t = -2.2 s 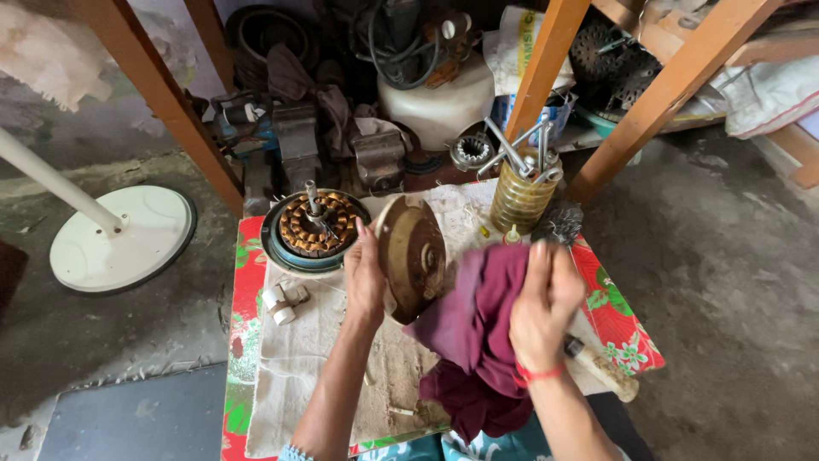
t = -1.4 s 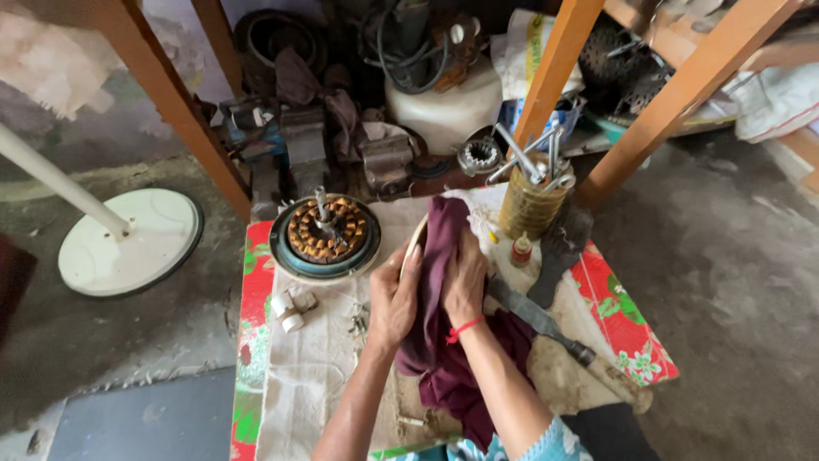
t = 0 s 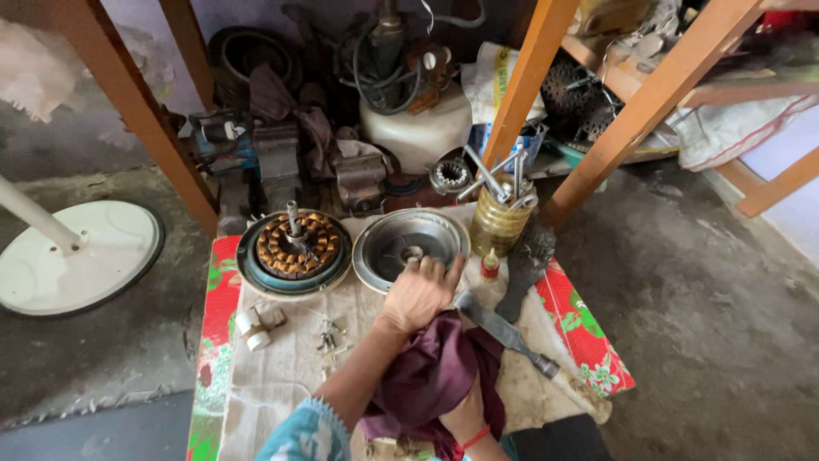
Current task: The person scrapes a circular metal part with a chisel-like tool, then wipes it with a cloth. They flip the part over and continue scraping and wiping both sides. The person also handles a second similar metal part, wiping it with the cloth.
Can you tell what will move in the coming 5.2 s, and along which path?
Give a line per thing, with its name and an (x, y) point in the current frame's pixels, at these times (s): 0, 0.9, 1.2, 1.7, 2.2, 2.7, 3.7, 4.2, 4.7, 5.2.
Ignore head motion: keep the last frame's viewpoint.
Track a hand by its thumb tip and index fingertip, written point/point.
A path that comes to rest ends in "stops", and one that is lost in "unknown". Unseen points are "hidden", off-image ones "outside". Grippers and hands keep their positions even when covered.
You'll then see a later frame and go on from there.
round metal motor cover: (409, 248) (408, 242) (412, 263) (409, 261) (406, 271) (406, 261) (405, 272) stops
maroon cloth: (433, 378) (445, 367) (449, 364) (408, 344) (421, 369) (416, 341) (427, 380) stops
left hand: (441, 283)/(457, 252) (390, 249)/(380, 256) (365, 278)/(373, 266) (354, 280)/(362, 268) stops
right hand: (419, 360)/(444, 323) (454, 347)/(458, 339) (467, 319)/(466, 317) (387, 289)/(399, 257) (429, 308)/(426, 315) (413, 286)/(407, 256) (426, 270)/(446, 264) (378, 305)/(403, 262) (375, 305)/(401, 264) (382, 301)/(397, 271)

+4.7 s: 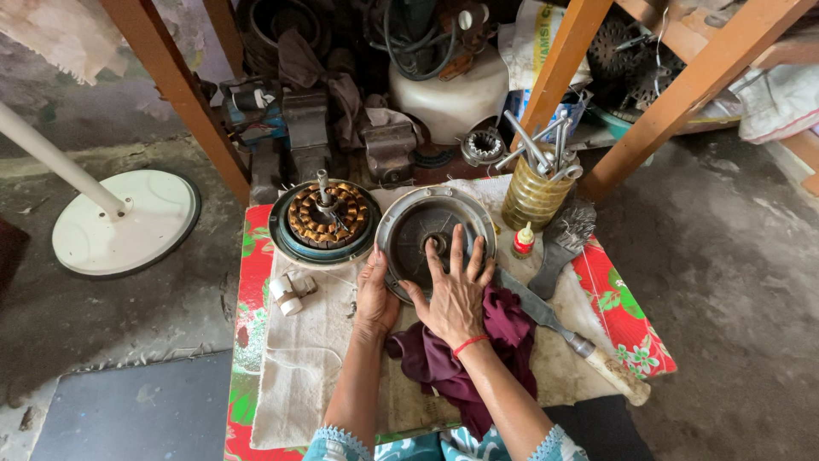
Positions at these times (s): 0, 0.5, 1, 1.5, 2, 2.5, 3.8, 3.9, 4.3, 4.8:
right hand: (403, 282)/(431, 241) (411, 278)/(427, 248) (414, 273)/(431, 241) (410, 276)/(441, 241) (415, 273)/(436, 255) (425, 279)/(433, 246) (463, 275)/(445, 254) (466, 274)/(444, 250) (463, 278)/(440, 241) (459, 286)/(435, 259)

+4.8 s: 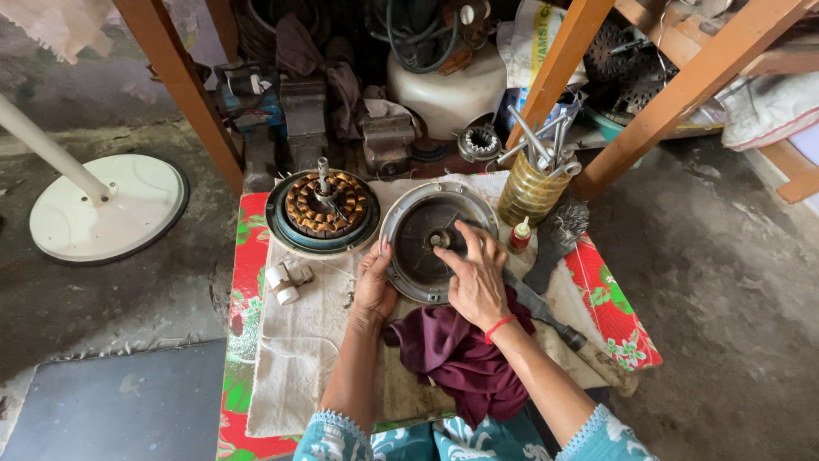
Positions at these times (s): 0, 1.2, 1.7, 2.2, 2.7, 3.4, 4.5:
right hand: (459, 278)/(437, 251) (415, 282)/(434, 236) (456, 285)/(439, 245) (473, 266)/(434, 240) (472, 274)/(449, 234) (443, 273)/(443, 234) (446, 271)/(434, 243)

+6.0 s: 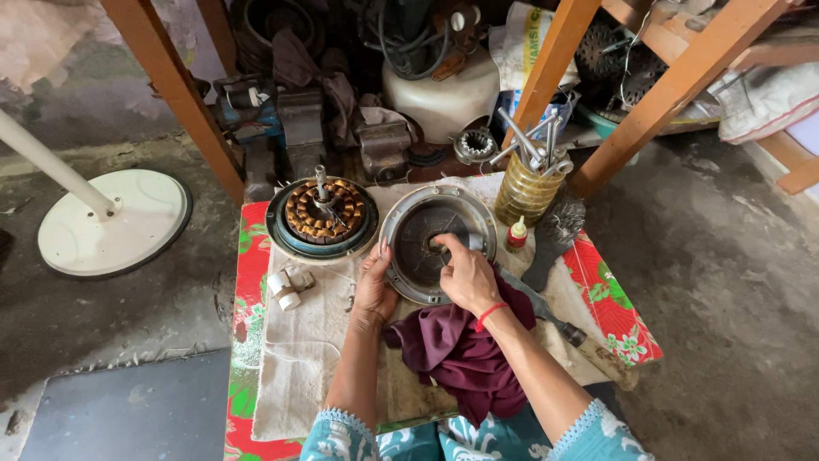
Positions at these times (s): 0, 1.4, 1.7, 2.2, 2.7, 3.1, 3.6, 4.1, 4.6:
right hand: (451, 266)/(437, 237) (452, 276)/(434, 238) (457, 280)/(435, 243) (471, 267)/(446, 236) (446, 282)/(444, 250) (446, 276)/(436, 241) (435, 290)/(429, 245) (466, 276)/(447, 243) (445, 290)/(449, 251)

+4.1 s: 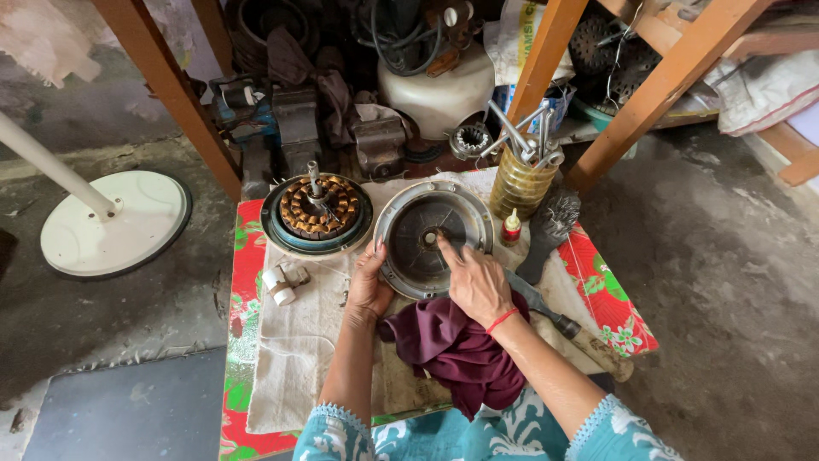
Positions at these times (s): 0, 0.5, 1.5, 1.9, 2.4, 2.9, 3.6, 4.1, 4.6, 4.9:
right hand: (460, 270)/(441, 238) (440, 284)/(443, 246) (452, 281)/(438, 227) (452, 284)/(447, 240) (470, 275)/(470, 251) (451, 283)/(438, 249) (435, 290)/(437, 254) (443, 287)/(441, 246) (496, 295)/(489, 259) (469, 335)/(478, 331)

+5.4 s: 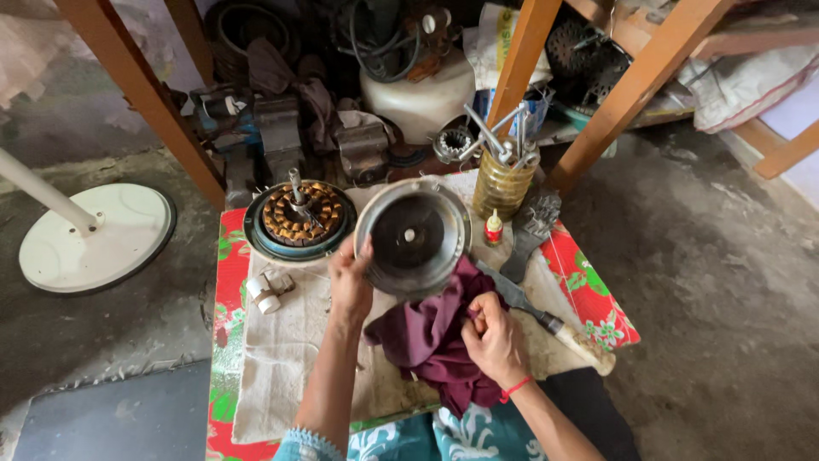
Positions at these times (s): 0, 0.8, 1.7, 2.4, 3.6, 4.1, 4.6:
round metal motor cover: (411, 238) (415, 234) (417, 248) (399, 247) stops
left hand: (370, 247)/(370, 230) (361, 212)/(377, 199) (383, 221)/(385, 207) (351, 245)/(366, 240) stops
right hand: (466, 318)/(474, 313) (487, 304)/(489, 292) (455, 315)/(457, 291) (438, 276)/(450, 245) (404, 280)/(405, 244) (460, 327)/(453, 300) (451, 300)/(466, 303)

